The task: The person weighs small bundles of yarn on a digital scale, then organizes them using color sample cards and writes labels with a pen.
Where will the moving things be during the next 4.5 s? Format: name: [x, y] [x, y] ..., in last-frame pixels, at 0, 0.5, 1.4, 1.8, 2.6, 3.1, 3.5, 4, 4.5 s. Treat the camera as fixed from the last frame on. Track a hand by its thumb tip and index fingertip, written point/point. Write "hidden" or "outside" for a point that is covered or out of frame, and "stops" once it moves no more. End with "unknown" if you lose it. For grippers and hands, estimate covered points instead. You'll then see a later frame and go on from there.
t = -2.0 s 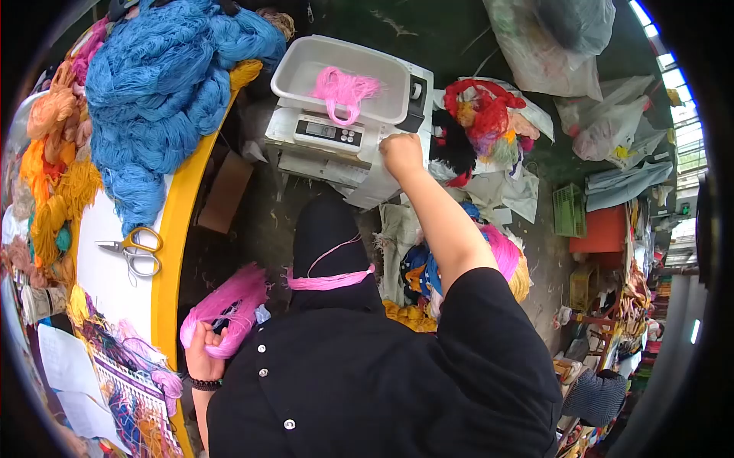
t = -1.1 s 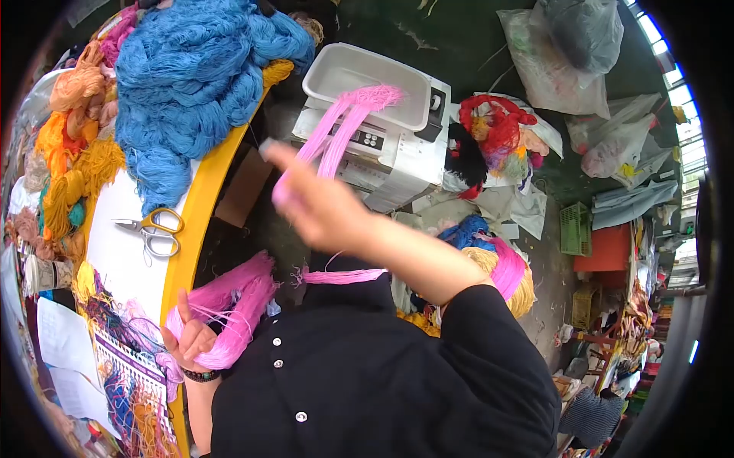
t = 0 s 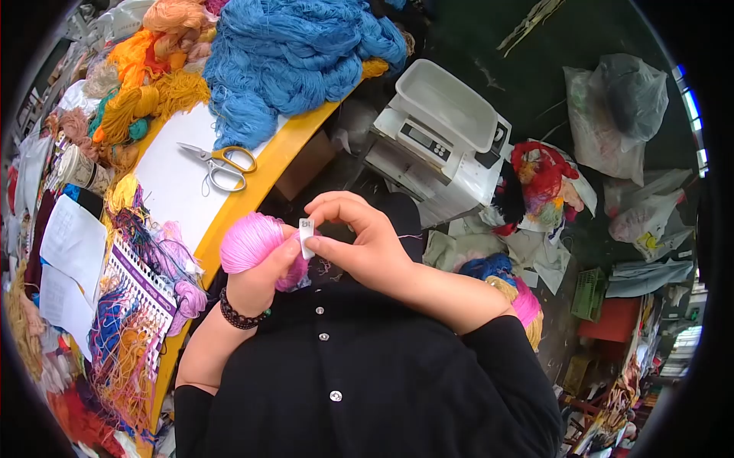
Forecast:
large pink yarn skein: [257, 244] [256, 247] [256, 259] [263, 251] [263, 260] [267, 261] [263, 247] [278, 245] [289, 250]
small pink yarn bundle: [295, 254] [291, 257] [320, 253] [306, 253] [431, 242] [380, 258] [396, 254] stops
small white label sticker: [306, 236] [305, 272] [307, 236] [313, 237] [394, 241] [429, 264] hidden hidden hidden
left hand: [285, 236]/[296, 237] [288, 245]/[291, 252] [304, 247]/[303, 242] [305, 243]/[306, 240] [248, 243]/[260, 238] [252, 230]/[274, 223] [269, 233]/[286, 204] [274, 227]/[291, 213] [222, 228]/[219, 235]
right hand: [314, 244]/[314, 226] [334, 264]/[305, 243] [313, 242]/[309, 237] [319, 242]/[317, 235] [513, 214]/[510, 212] [441, 229]/[442, 227] [282, 243]/[277, 240] [305, 229]/[300, 232] [428, 193]/[416, 196]

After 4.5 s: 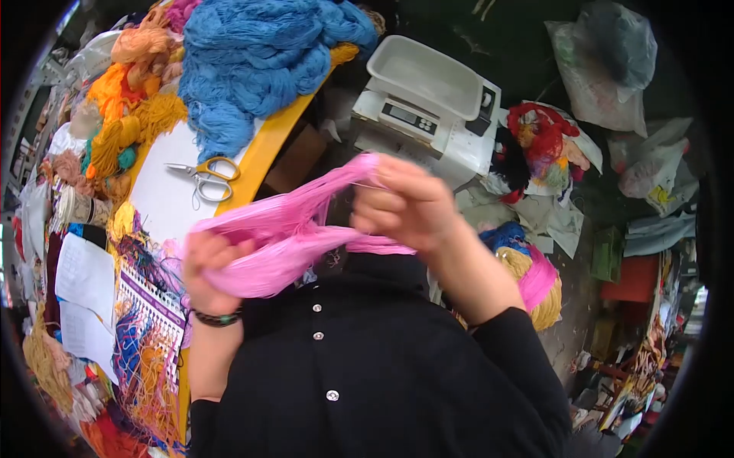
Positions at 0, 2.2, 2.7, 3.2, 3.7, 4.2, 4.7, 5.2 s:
large pink yarn skein: [252, 254] [268, 248] [272, 240] [289, 238] [286, 241] [280, 245] [262, 248] [228, 243]
small pink yarn bundle: [327, 192] [437, 59] [418, 86] [419, 86] [419, 86] [419, 86] [381, 116] [277, 220]
small white label sticker: hidden hidden hidden [456, 137] [456, 129] [439, 86] [292, 102] [254, 166]
left hand: [196, 241]/[194, 248] [235, 248]/[243, 263] [228, 236]/[235, 254] [239, 234]/[246, 247] [241, 236]/[251, 248] [234, 238]/[244, 249] [243, 227]/[269, 218] [249, 224]/[256, 220]
right hand: [387, 173]/[374, 178] outside [430, 110]/[438, 99] [459, 145]/[460, 141] [460, 138]/[459, 140] [429, 119]/[439, 91] [305, 154]/[308, 108] [268, 228]/[268, 168]

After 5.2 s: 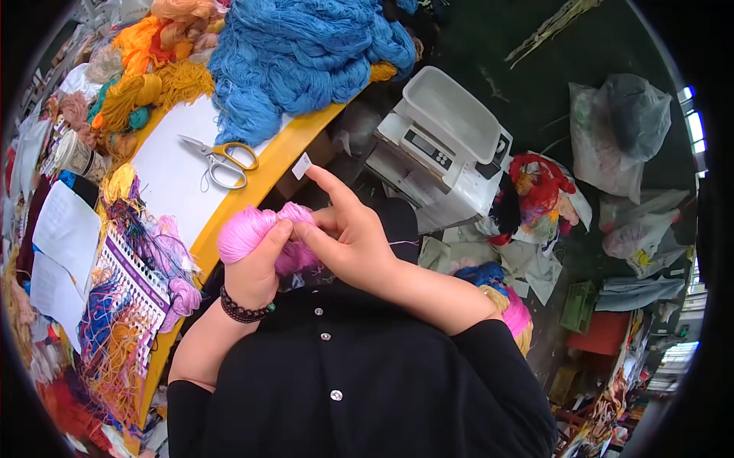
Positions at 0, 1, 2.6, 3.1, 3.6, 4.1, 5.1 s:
large pink yarn skein: [255, 238] [216, 255] [282, 248] [288, 242] [297, 246] [291, 250] [262, 237]
small pink yarn bundle: [298, 223] [473, 215] [485, 99] [452, 115] [451, 113] [451, 113] [369, 164]
small white label sticker: [302, 166] [594, 191] hidden [469, 114] [469, 111] [455, 104] [290, 173]
left hand: [282, 224]/[289, 221] [94, 222]/[92, 224] [234, 217]/[245, 222] [243, 218]/[252, 222] [254, 222]/[264, 226] [251, 224]/[261, 228] [290, 233]/[294, 206]
right hand: [303, 232]/[314, 172] [587, 204]/[594, 192] [529, 32]/[533, 31] [445, 148]/[471, 116] [449, 150]/[472, 115] [442, 143]/[458, 107] [292, 229]/[299, 177]

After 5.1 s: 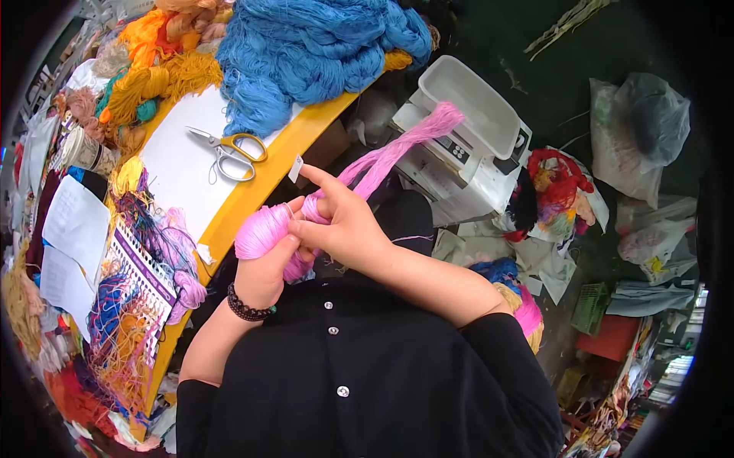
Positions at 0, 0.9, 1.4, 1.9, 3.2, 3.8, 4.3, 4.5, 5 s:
large pink yarn skein: [266, 235] [283, 258] [284, 255] [284, 253] [289, 253] [283, 255] [279, 252] [268, 242] [254, 248]
small pink yarn bundle: [378, 160] [381, 159] [483, 88] [509, 72] [467, 104] [467, 104] [464, 103] [430, 122] [336, 192]
small white label sticker: [296, 168] [413, 15] hidden hidden [470, 97] [463, 96] [414, 100] [379, 106] [281, 175]
left hand: [295, 231]/[301, 202] [255, 233]/[265, 237] unknown
right hand: [296, 227]/[305, 172] [441, 112]/[414, 34] unknown

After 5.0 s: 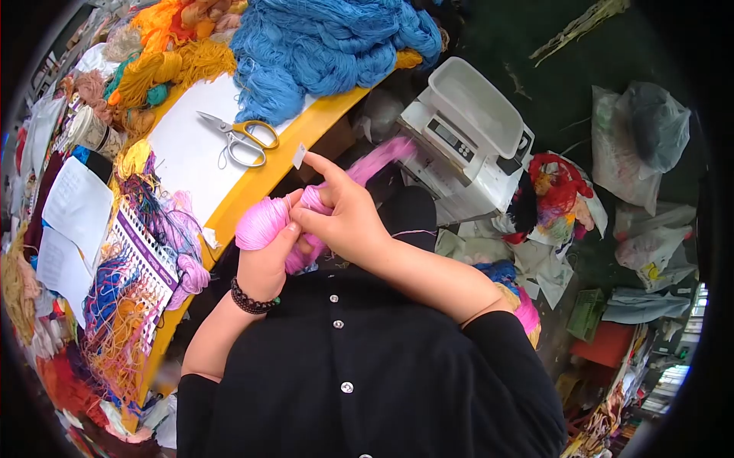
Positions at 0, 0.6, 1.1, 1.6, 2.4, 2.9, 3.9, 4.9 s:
large pink yarn skein: [267, 228] [257, 241] [268, 239] [270, 218] [275, 216] [292, 212] [307, 231] [253, 223]
small pink yarn bundle: [419, 240] [419, 240] [419, 240] [419, 240] [419, 240] [419, 240] hidden [412, 257]
small pink yarn bundle: [353, 175] [310, 213] [305, 253] [327, 230] [344, 221] [344, 224] [380, 238] [410, 257]
small white label sticker: [299, 156] [300, 166] [268, 198] [338, 213] [322, 219] [335, 203] [334, 226] hidden
left hand: [294, 223]/[301, 196] [286, 233]/[296, 209] [297, 225]/[320, 216] [304, 212]/[310, 219] [308, 219]/[311, 220] [322, 213]/[324, 209] [319, 233]/[320, 224] [103, 149]/[119, 144]
right hand: [299, 216]/[309, 160] [302, 218]/[309, 167] [323, 265]/[281, 191] [348, 223]/[343, 208] [329, 227]/[324, 204] [342, 209]/[335, 210] [377, 219]/[372, 217] [435, 276]/[436, 269]

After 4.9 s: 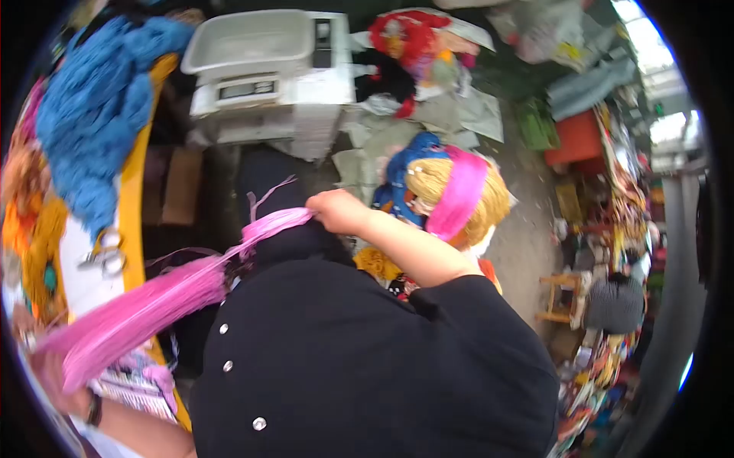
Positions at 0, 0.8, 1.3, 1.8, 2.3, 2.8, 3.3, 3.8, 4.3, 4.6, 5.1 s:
large pink yarn skein: [132, 318] [121, 314] [76, 384] hidden hidden [25, 183] stops
small pink yarn bundle: [276, 222] [555, 143] [420, 288] hidden hidden hidden hidden hidden hidden hidden hidden
small pink yarn bundle: [278, 228] [554, 145] [425, 296] hidden hidden hidden hidden hidden hidden hidden hidden
small pink yarn bundle: [270, 227] [555, 142] [419, 286] hidden hidden hidden hidden hidden hidden hidden hidden
purple and white thread sample card: [138, 397] [138, 397] [138, 397] [138, 397] [138, 397] [138, 397] [93, 425] hidden [85, 406] [147, 442] hidden
purple and white thread sample card: hidden hidden hidden hidden hidden hidden [122, 422] [122, 422] outside outside outside
right hand: [320, 216]/[316, 209] [540, 152]/[544, 149] [187, 295]/[160, 255] unknown

